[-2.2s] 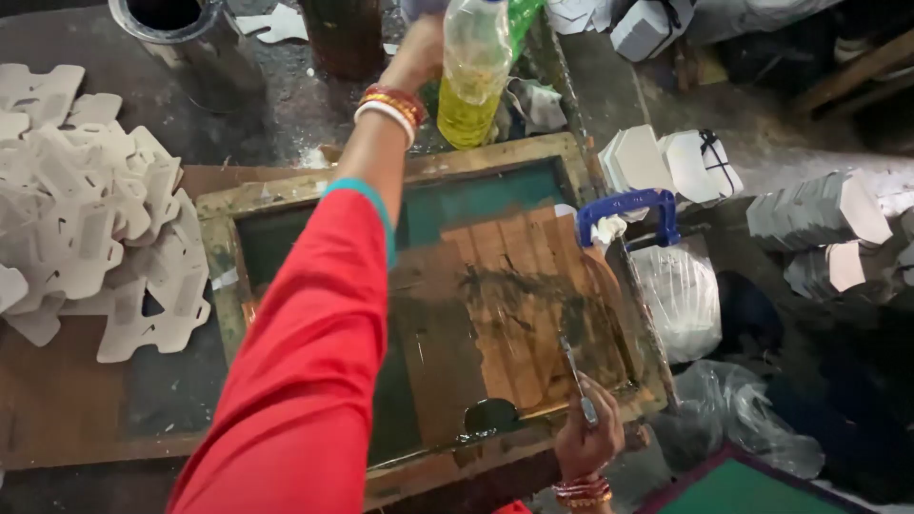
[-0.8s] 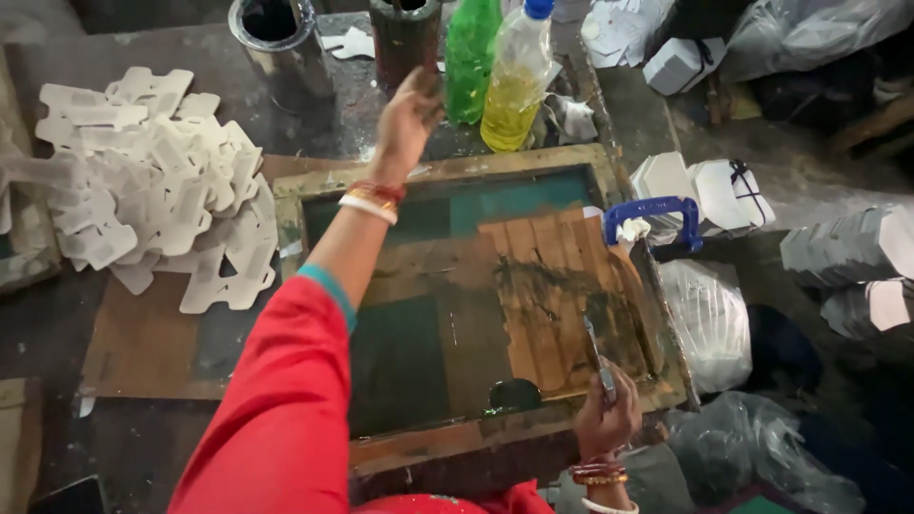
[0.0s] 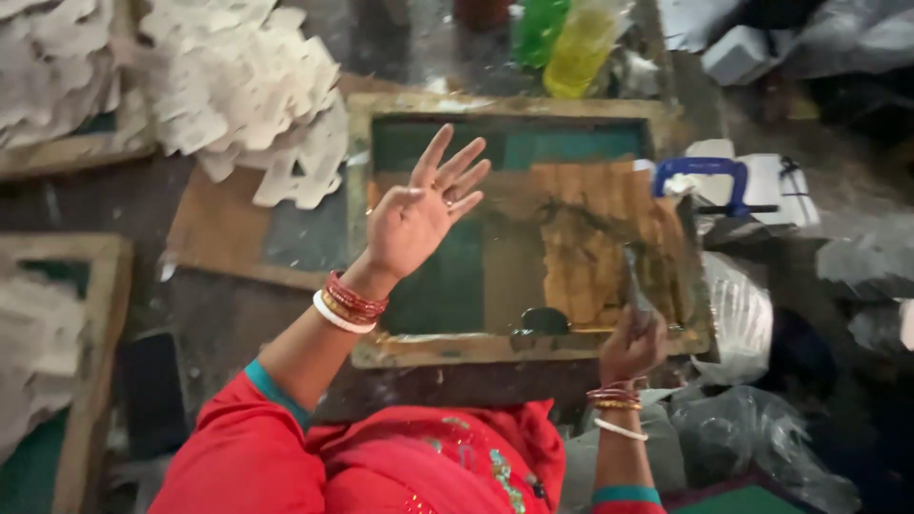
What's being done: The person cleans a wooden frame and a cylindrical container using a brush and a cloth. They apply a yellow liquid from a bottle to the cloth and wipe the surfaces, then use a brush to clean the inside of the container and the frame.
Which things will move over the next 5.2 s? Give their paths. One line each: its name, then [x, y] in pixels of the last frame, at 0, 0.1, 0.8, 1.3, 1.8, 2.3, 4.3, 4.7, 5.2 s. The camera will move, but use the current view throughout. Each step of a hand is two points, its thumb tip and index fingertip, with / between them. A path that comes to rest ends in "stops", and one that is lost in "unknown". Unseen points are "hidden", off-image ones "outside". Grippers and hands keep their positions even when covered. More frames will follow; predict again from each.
flat gray and pink squeegee: [636, 290] [640, 281] [666, 252] stops
small white cloth: [680, 184] [680, 184] [680, 184] [680, 184] [680, 184] [694, 183] [756, 159] [448, 313] [386, 371]
left hand: [419, 191]/[450, 128] [355, 261]/[363, 194] [249, 375]/[271, 317] [282, 333]/[360, 286] [280, 354]/[359, 295] [288, 350]/[355, 298] [313, 338]/[378, 288] [287, 352]/[356, 290] [258, 363]/[332, 291]
right hand: [630, 307]/[639, 311] [635, 302]/[644, 302] [673, 246]/[692, 226] [429, 366]/[425, 322] [429, 342]/[421, 312] [683, 183]/[698, 175] [703, 227]/[707, 216] [434, 325]/[440, 314] [376, 358]/[381, 348]

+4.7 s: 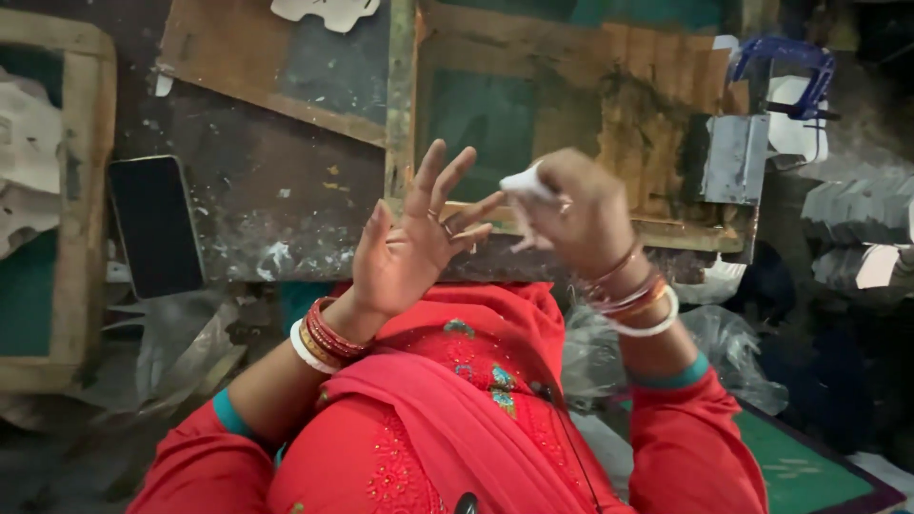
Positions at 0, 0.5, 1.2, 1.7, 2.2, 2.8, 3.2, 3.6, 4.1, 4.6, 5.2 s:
flat gray and pink squeegee: [733, 160] [733, 160] [733, 160] [733, 160] [733, 160] [733, 160] [733, 160] [733, 160] [742, 175] [722, 149] [606, 159]
small white cloth: [527, 186] [441, 242] [525, 146] [578, 99] [771, 94] [791, 81] [781, 86] stops
dark cylindrical ink container with a stick: hidden hidden hidden hidden hidden outside outside outside outside [357, 131] [350, 144]
white paper scrap: hidden hidden hidden hidden hidden hidden hidden hidden outside [460, 16] [460, 16]
left hand: [377, 198]/[444, 140] [344, 205]/[414, 137] [327, 191]/[398, 126] [406, 261]/[443, 167] [438, 219]/[433, 160] outside outside unknown
right hand: [517, 195]/[526, 183] [442, 225]/[454, 214] [531, 155]/[546, 153] [601, 106]/[587, 102] [782, 93]/[802, 87] [785, 106]/[809, 75] [812, 229]/[826, 218] [800, 231]/[808, 220] [750, 187]/[772, 191] [732, 159]/[753, 146] [629, 179]/[619, 157]

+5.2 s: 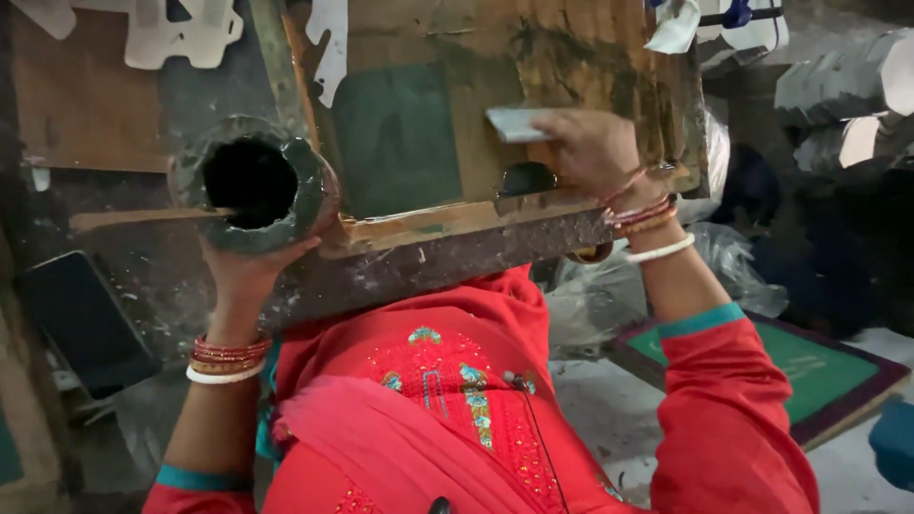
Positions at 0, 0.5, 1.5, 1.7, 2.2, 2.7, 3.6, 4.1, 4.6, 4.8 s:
flat gray and pink squeegee: [523, 126] [528, 176] [535, 67] [556, 2] [565, 95] [577, 96] [635, 7] [601, 60] [523, 101] [521, 164]
dark cylindrical ink container with a stick: [254, 186] [247, 189] [346, 178] [419, 148] [452, 122] [453, 108] [420, 80] [254, 122] [271, 175] [262, 185]
left hand: [265, 228]/[248, 192] [307, 242]/[267, 202] [385, 245]/[303, 155] [454, 214]/[356, 101] [501, 189]/[384, 73] [518, 183]/[385, 63] [516, 160]/[344, 56] [339, 187]/[229, 120] [211, 219]/[281, 170] [231, 234]/[280, 191]
right hand: [552, 140]/[536, 120] [557, 174]/[550, 161] [571, 49]/[556, 43] [614, 11]/outside [619, 126]/[639, 87] [604, 139]/[639, 93] [626, 82]/[640, 47] [617, 56]/[618, 33] [561, 114]/[538, 88] [558, 174]/[538, 155]

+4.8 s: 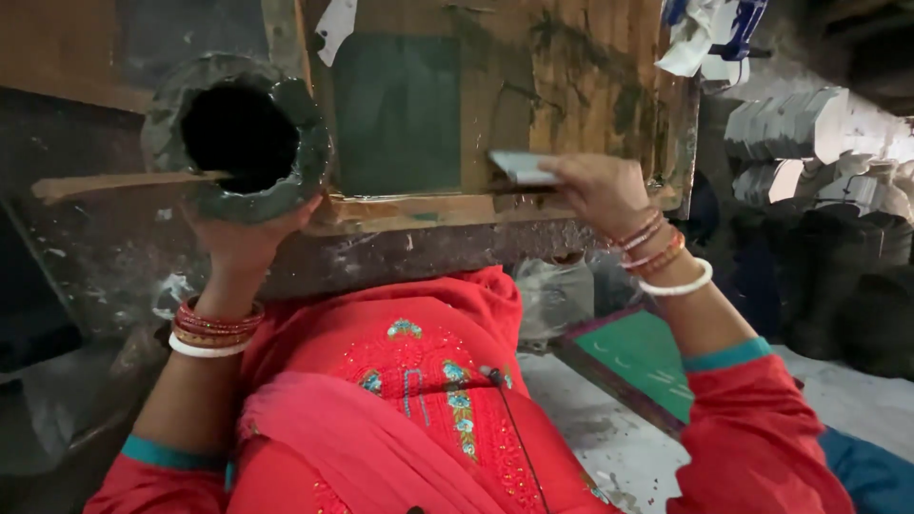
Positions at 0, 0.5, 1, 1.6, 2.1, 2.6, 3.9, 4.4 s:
flat gray and pink squeegee: [526, 168] [536, 158] [660, 22] [633, 111] [551, 103] [509, 64] [380, 164] [353, 136]
dark cylindrical ink container with a stick: [238, 140] [266, 146] [372, 132] [430, 121] [420, 123] [317, 140] [323, 152] [315, 148]
left hand: [191, 187]/[257, 149] [317, 227]/[222, 135] [408, 215]/[301, 81] [470, 224]/[322, 56] [469, 215]/[318, 62] [363, 205]/[217, 102] [362, 212]/[243, 118] [362, 206]/[231, 118]
right hand: [562, 185]/[546, 162] [539, 151]/[530, 144] [689, 62]/outside [621, 187]/[627, 144] [572, 146]/[584, 123] [543, 98]/[552, 49] [418, 190]/[401, 155] [405, 160]/[382, 131]

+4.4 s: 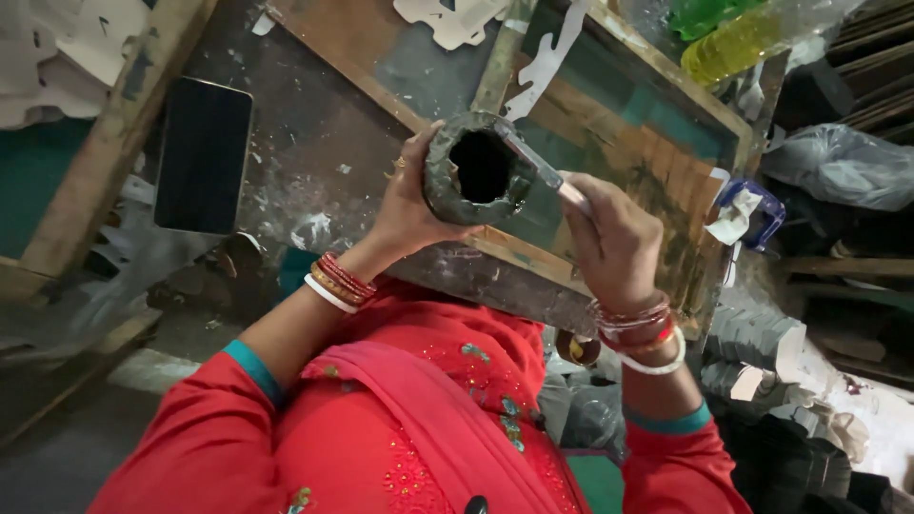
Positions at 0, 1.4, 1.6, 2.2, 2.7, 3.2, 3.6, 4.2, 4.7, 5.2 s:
flat gray and pink squeegee: [546, 170] [610, 182] [602, 167] [612, 176] [571, 161] [537, 176] [550, 184] [615, 181] [597, 178] [614, 218]
dark cylindrical ink container with a stick: [478, 170] [465, 168] [468, 171] [461, 171] [483, 175] [479, 172] [480, 173] [481, 174] [477, 177] [455, 171]
left hand: [481, 226]/[439, 123] [475, 231]/[426, 124] [474, 236]/[426, 125] [472, 237]/[429, 133] [482, 232]/[445, 128] [479, 231]/[442, 124] [481, 232]/[445, 126] [478, 234]/[441, 129] [476, 240]/[441, 131] [464, 232]/[429, 134]
right hand: [569, 201]/[571, 175] [626, 194]/[636, 174] [614, 180]/[629, 158] [631, 190]/[648, 170] [590, 182]/[595, 157] [567, 201]/[570, 180] [570, 208]/[565, 189] [621, 195]/[631, 205] [610, 192]/[617, 181] [621, 227]/[634, 224]

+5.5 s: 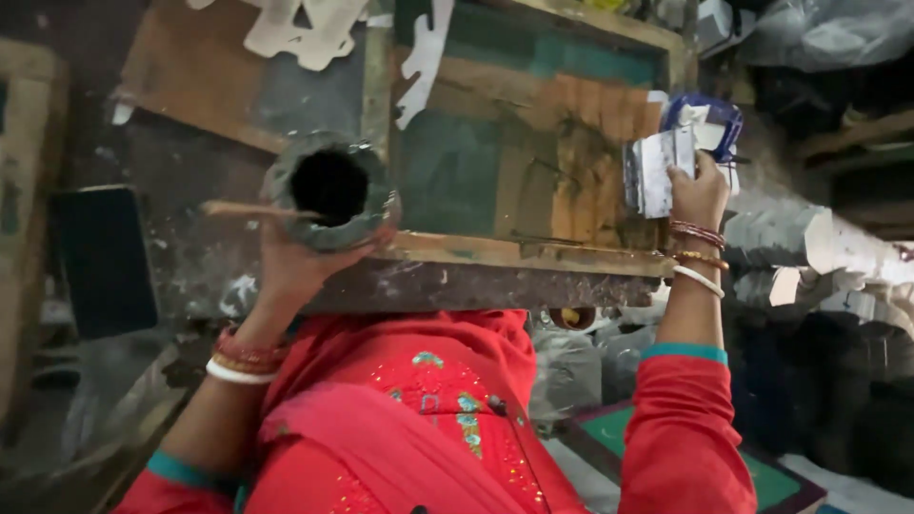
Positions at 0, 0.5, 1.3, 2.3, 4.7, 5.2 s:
dark cylindrical ink container with a stick: [330, 190] [393, 22] outside outside hidden hidden
left hand: [362, 251]/[323, 193] [433, 87]/[382, 6] outside [332, 286]/[341, 279] unknown
right hand: [673, 167]/[688, 150] [718, 228]/[722, 221] [720, 232]/[726, 228] [682, 25]/[693, 21] unknown

